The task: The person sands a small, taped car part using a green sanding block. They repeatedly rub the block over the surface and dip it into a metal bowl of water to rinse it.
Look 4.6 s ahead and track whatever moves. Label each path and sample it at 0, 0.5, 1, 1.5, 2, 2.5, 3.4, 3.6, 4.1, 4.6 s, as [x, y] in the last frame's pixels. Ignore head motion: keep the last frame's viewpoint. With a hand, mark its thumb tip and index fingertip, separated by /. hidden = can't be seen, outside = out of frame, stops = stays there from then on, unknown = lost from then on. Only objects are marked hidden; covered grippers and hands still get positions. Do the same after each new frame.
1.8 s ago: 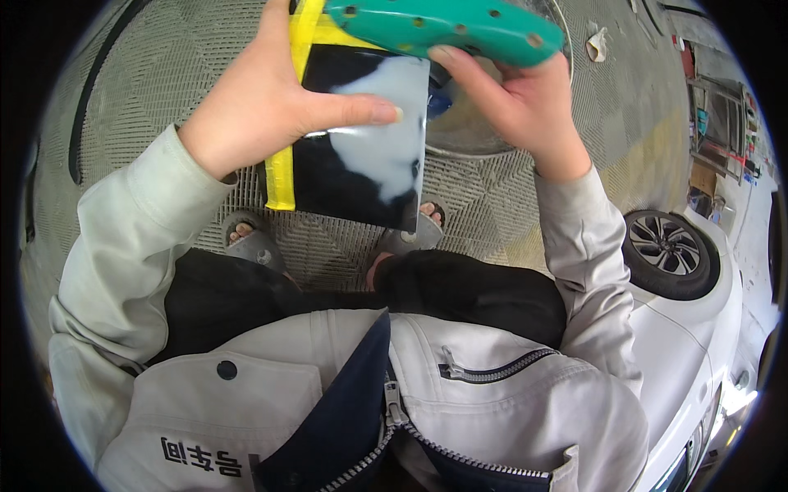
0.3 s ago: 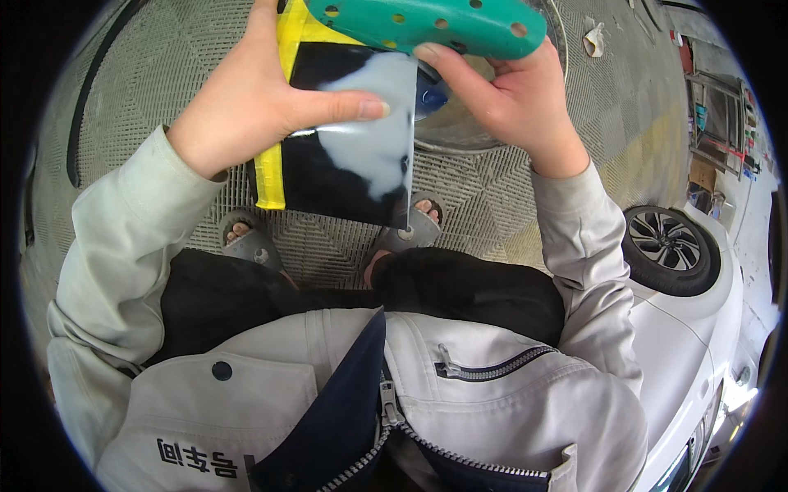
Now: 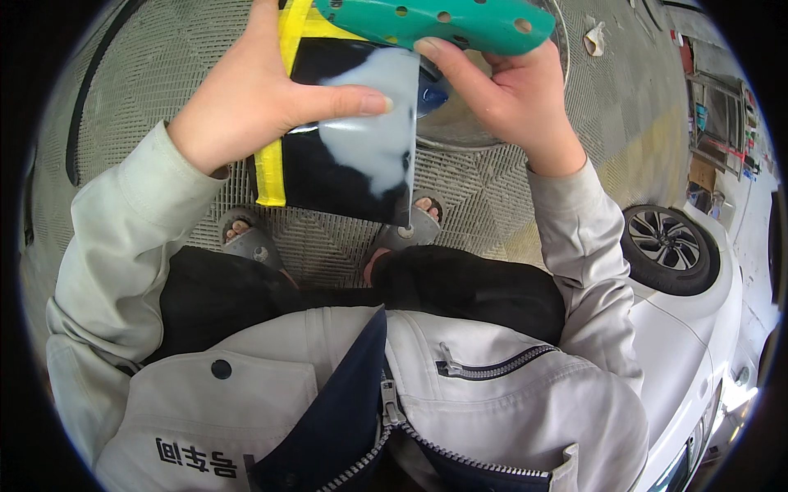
green perforated sanding disc: [437, 21] [461, 23] [447, 22] [439, 22] [460, 23] [432, 25] [468, 23] [449, 23] [458, 25] [460, 27]
left hand: [439, 103]/outside [411, 121]/outside [346, 161]/outside [423, 133]/outside [402, 140]/outside [417, 123]/outside [405, 137]/outside [425, 121]/outside [419, 135]/outside [432, 134]/outside
right hand: [440, 52]/[433, 24] [449, 56]/[444, 27] [445, 55]/[438, 26] [442, 60]/[436, 29] [459, 40]/[447, 4] [451, 47]/[441, 13] [466, 39]/[457, 16] [455, 34]/[446, 2] [451, 41]/[439, 13] [455, 53]/[448, 26]

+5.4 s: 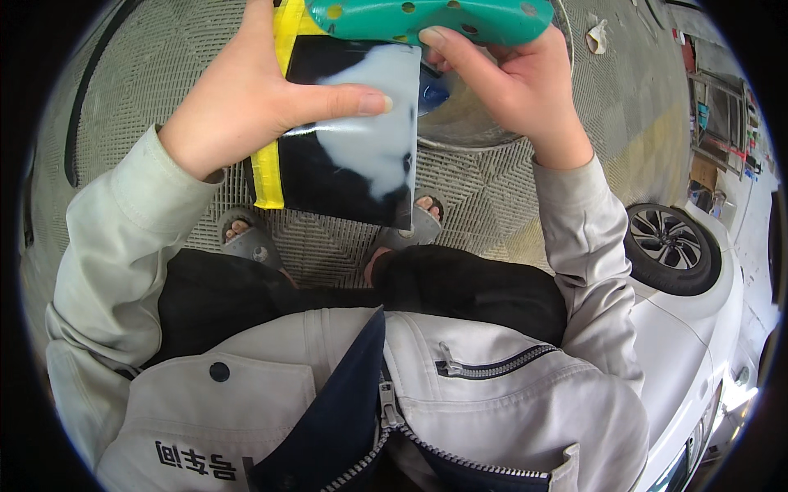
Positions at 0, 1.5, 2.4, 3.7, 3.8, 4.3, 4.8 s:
left hand: [405, 137]/outside [434, 133]/outside [411, 125]/outside [419, 139]/outside [418, 138]/outside [429, 132]/outside [383, 180]/outside
right hand: [454, 37]/[442, 10] [445, 37]/[438, 23] [445, 39]/[440, 21] [436, 39]/[423, 5] [436, 40]/[423, 6] [429, 50]/[423, 30] [444, 42]/[431, 21]

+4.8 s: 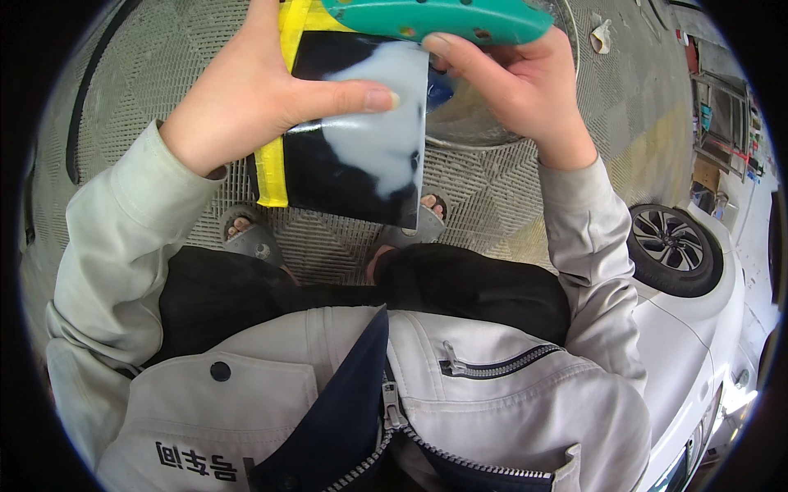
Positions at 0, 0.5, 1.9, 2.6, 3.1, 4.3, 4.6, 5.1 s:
green perforated sanding disc: [438, 17] [444, 17] [422, 19] [445, 18] [419, 16] [433, 14] [459, 15] [527, 6]
left hand: [387, 177]/outside [470, 113]/outside unknown
right hand: [449, 40]/[436, 18] [451, 27]/[437, 0] [441, 36]/[426, 11] [454, 28]/[440, 8] [441, 38]/[429, 15] [446, 57]/[438, 36] [466, 53]/[461, 36] [562, 22]/[555, 5]

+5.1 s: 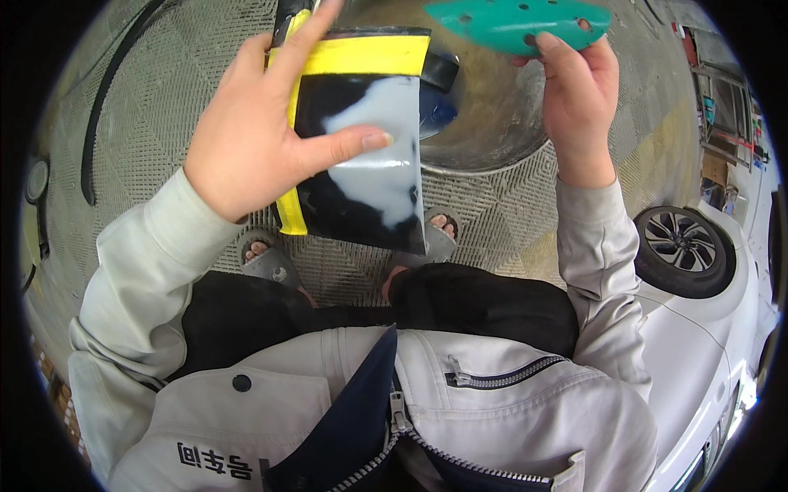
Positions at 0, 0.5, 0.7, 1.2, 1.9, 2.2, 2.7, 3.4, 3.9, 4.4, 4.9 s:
green perforated sanding disc: [520, 25] [510, 39] [509, 68] [523, 82] [534, 81] [527, 75] [528, 69] [519, 84] [440, 28] [380, 24] [398, 39]
black car part with yellow tape: [355, 141] [355, 136] [357, 137] [364, 130] [365, 135] [361, 121] [359, 112] [348, 142] [339, 158] stops
left hand: [376, 140]/[350, 4] [357, 162]/[400, 89] [345, 182]/[394, 130] [377, 202]/[408, 161] [389, 209]/[419, 157] [378, 203]/[397, 128] [377, 201]/[391, 100] [365, 142]/[401, 35] [404, 27]/[411, 10] [370, 44]/[387, 0] [369, 55]/[384, 13]
right hand: [555, 37]/[547, 20] [525, 41]/[520, 27] [525, 78]/[527, 54] [499, 90]/[528, 52] [515, 93]/[515, 55] [512, 86]/[510, 51] [514, 75]/[518, 25] [509, 111]/[448, 26] [516, 26]/outside [455, 56]/[446, 24] [443, 79]/[433, 44]

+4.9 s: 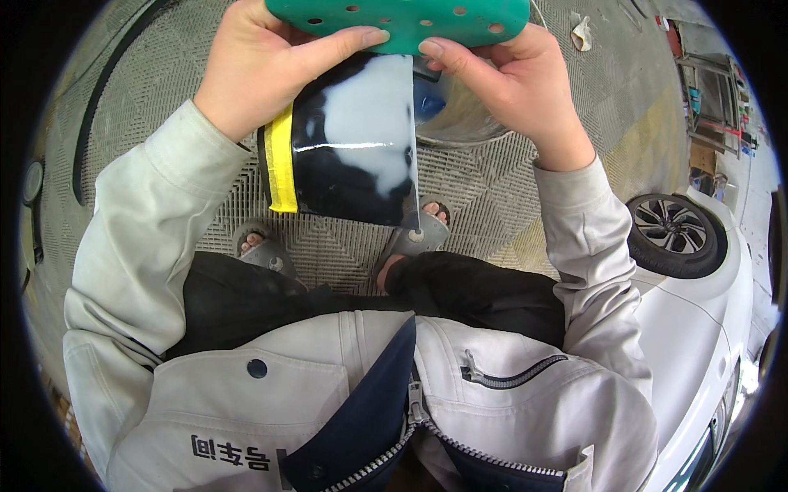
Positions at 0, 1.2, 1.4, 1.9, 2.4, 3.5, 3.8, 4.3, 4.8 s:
green perforated sanding disc: [396, 21] [396, 36] [411, 40] [447, 50] [437, 67] [409, 49] [409, 43] [470, 46] [445, 42]
black car part with yellow tape: [343, 123] [342, 128] [343, 130] [367, 130] [355, 124] [336, 134] [340, 125] stops
left hand: [372, 33]/outside [327, 135]/[351, 46] [327, 125]/[351, 35] [369, 138]/[397, 22] [370, 142]/[398, 25] [331, 116]/[370, 24] [325, 119]/[350, 34] [347, 113]/[363, 33] [361, 101]/[379, 21]
right hand: [435, 57]/[427, 27] [429, 66]/[430, 39] [429, 76]/[428, 59] [453, 91]/[453, 70] [467, 98]/[465, 75] [433, 77]/[429, 55] [465, 63]/[459, 38] [443, 70]/[448, 46] [448, 66]/[449, 40]

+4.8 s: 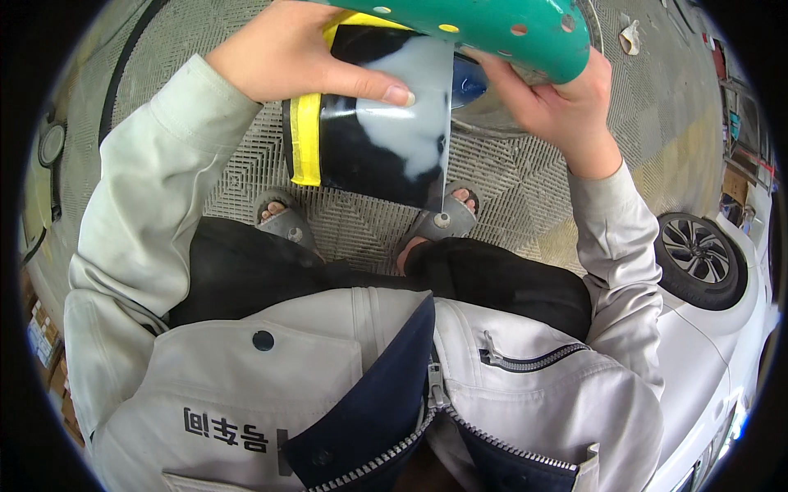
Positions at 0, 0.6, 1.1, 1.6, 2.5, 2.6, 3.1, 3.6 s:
green perforated sanding disc: [486, 26] [428, 18] [501, 24] [500, 21] [503, 21] [505, 18] [507, 23] [497, 23]
left hand: [395, 79]/outside [393, 101]/outside [399, 97]/outside [407, 104]/outside [405, 112]/outside [416, 114]/outside [396, 110]/outside [393, 105]/outside
right hand: [489, 51]/[490, 24] [480, 41]/[471, 10] [462, 35]/[462, 4] [469, 45]/[465, 20] [481, 59]/[476, 38] [479, 60]/[475, 38] [487, 61]/[488, 34] [474, 50]/[475, 27]

